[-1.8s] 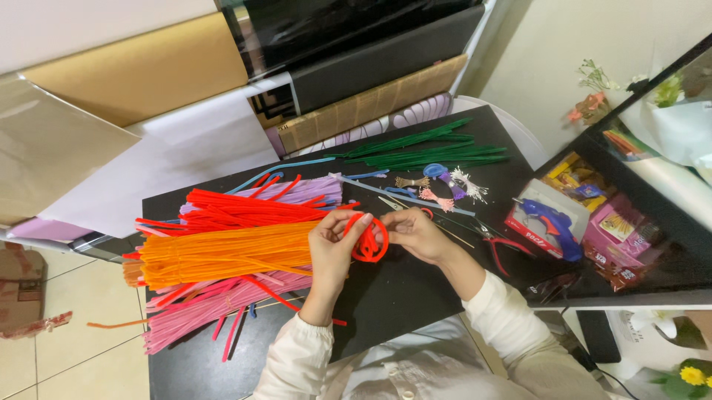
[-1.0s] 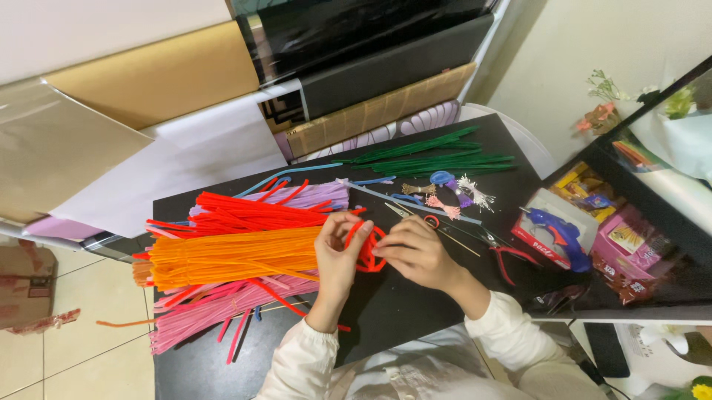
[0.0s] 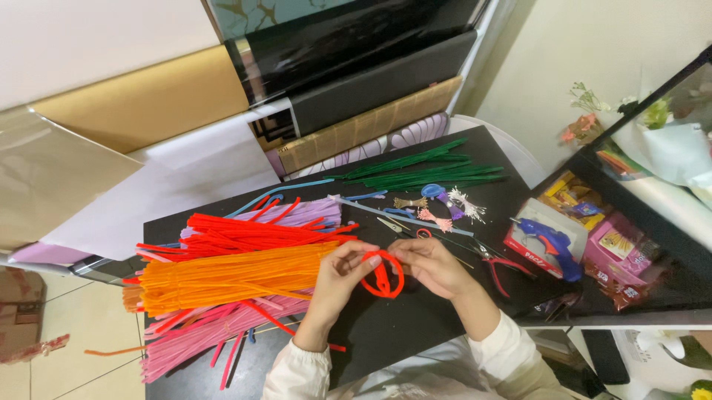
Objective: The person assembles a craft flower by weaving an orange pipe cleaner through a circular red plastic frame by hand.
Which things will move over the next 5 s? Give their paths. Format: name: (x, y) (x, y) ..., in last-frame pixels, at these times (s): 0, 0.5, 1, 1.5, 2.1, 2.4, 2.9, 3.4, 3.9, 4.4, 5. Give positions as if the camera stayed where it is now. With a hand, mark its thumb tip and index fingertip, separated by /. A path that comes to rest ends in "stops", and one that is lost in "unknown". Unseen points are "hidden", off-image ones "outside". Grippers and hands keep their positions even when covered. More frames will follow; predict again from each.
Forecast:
red pipe cleaner ring: (382, 274) (385, 276) (375, 273) (375, 269) (367, 254) (369, 256) (371, 260) (366, 267) (356, 265) (350, 257) (358, 266)
small red-handled scissors: (407, 232) (407, 232) (407, 232) (407, 232) (407, 232) (407, 232) (407, 232) (407, 232) (410, 233) (408, 230) (390, 271)
short red pipe cleaner piece: hidden hidden hidden hidden hidden hidden (387, 242) (393, 249) (393, 242) (381, 228) (393, 241)
left hand: (382, 260)/(378, 246) (385, 265)/(382, 254) (376, 252)/(368, 242) (378, 251)/(369, 236) (377, 253)/(372, 237) (373, 251)/(370, 237) (380, 257)/(377, 249) (392, 259)/(384, 248) (377, 257)/(365, 243) (366, 243)/(358, 237) (373, 254)/(355, 248)
right hand: (397, 253)/(389, 254) (393, 260)/(391, 256) (397, 269)/(392, 257) (385, 270)/(387, 265) (375, 258)/(375, 253) (387, 260)/(384, 257) (396, 239)/(395, 239) (400, 244)/(399, 249) (419, 237)/(417, 237) (419, 253)/(417, 245) (387, 296)/(394, 265)

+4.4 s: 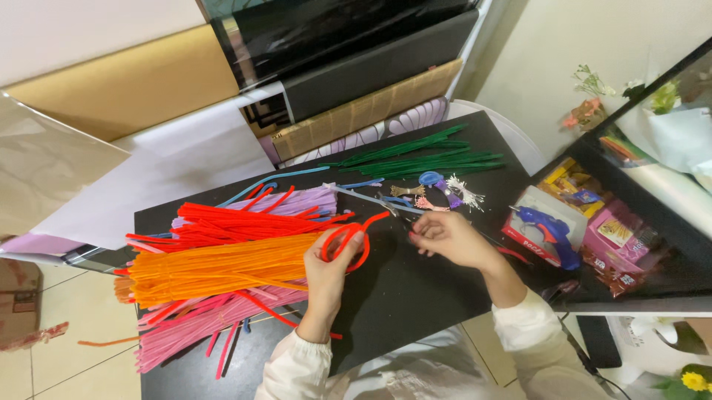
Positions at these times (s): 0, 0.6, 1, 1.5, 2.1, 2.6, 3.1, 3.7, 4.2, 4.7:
red pipe cleaner ring: (346, 248) (354, 256) (358, 258) (362, 258) (360, 252) (370, 256) (379, 267) (377, 258) stops
small red-handled scissors: (405, 220) (386, 262) (388, 261) (389, 269) (405, 247) (397, 241) stops
short red pipe cleaner piece: (377, 218) (390, 231) (395, 235) (397, 233) (347, 201) stops
left hand: (362, 233)/(354, 227) (369, 244)/(350, 238) (374, 246)/(354, 238) (376, 247)/(349, 243) (364, 239)/(368, 226) (374, 241)/(372, 230) (386, 252)/(382, 239) (379, 241)/(374, 229) (380, 245)/(373, 235) (379, 248)/(363, 225)
right hand: (417, 243)/(415, 234) (383, 286)/(391, 255) (393, 273)/(399, 247) (381, 287)/(395, 277) (417, 258)/(420, 248) (385, 241)/(382, 238) (393, 246)/(390, 246) (385, 240)/(380, 235) stops

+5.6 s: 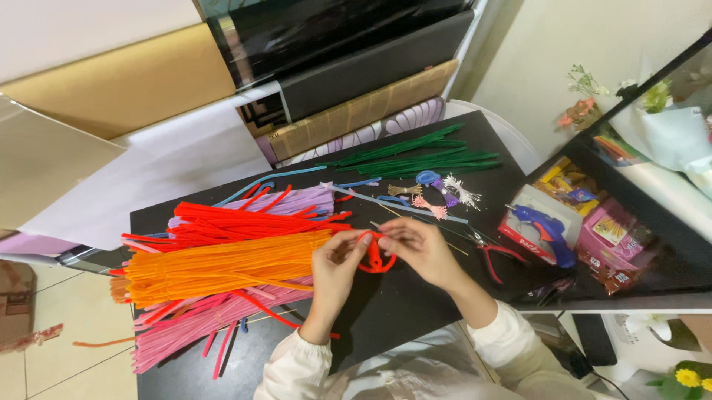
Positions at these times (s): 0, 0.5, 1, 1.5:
red pipe cleaner ring: (375, 252) (375, 260) (376, 260) (294, 246)
left hand: (374, 236)/(370, 229) (369, 240)/(369, 236) (369, 238)/(371, 238) (282, 233)/(283, 233)
right hand: (377, 250)/(378, 233) (369, 270)/(373, 264) (369, 271)/(372, 264) (375, 220)/(368, 216)

